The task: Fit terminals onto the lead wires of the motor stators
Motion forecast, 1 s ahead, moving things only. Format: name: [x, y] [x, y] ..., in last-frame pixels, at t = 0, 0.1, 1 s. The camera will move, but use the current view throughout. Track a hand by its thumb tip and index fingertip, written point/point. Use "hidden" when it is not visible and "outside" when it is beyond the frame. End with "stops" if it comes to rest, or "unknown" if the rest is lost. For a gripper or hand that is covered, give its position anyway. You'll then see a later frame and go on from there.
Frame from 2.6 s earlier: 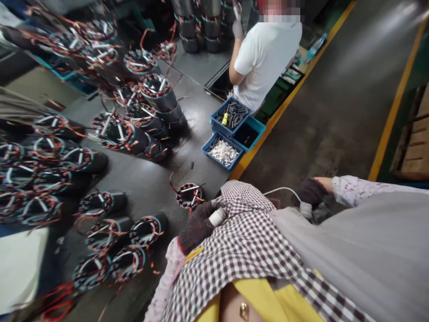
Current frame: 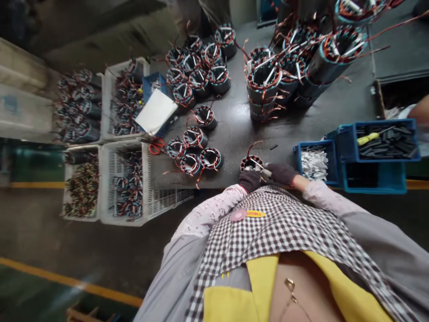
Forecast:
motor stator with red lead wires: [252, 166] [251, 166] [217, 148]
right hand: [260, 173]/[262, 173] [259, 164]/[258, 161] [273, 148]/[270, 150]

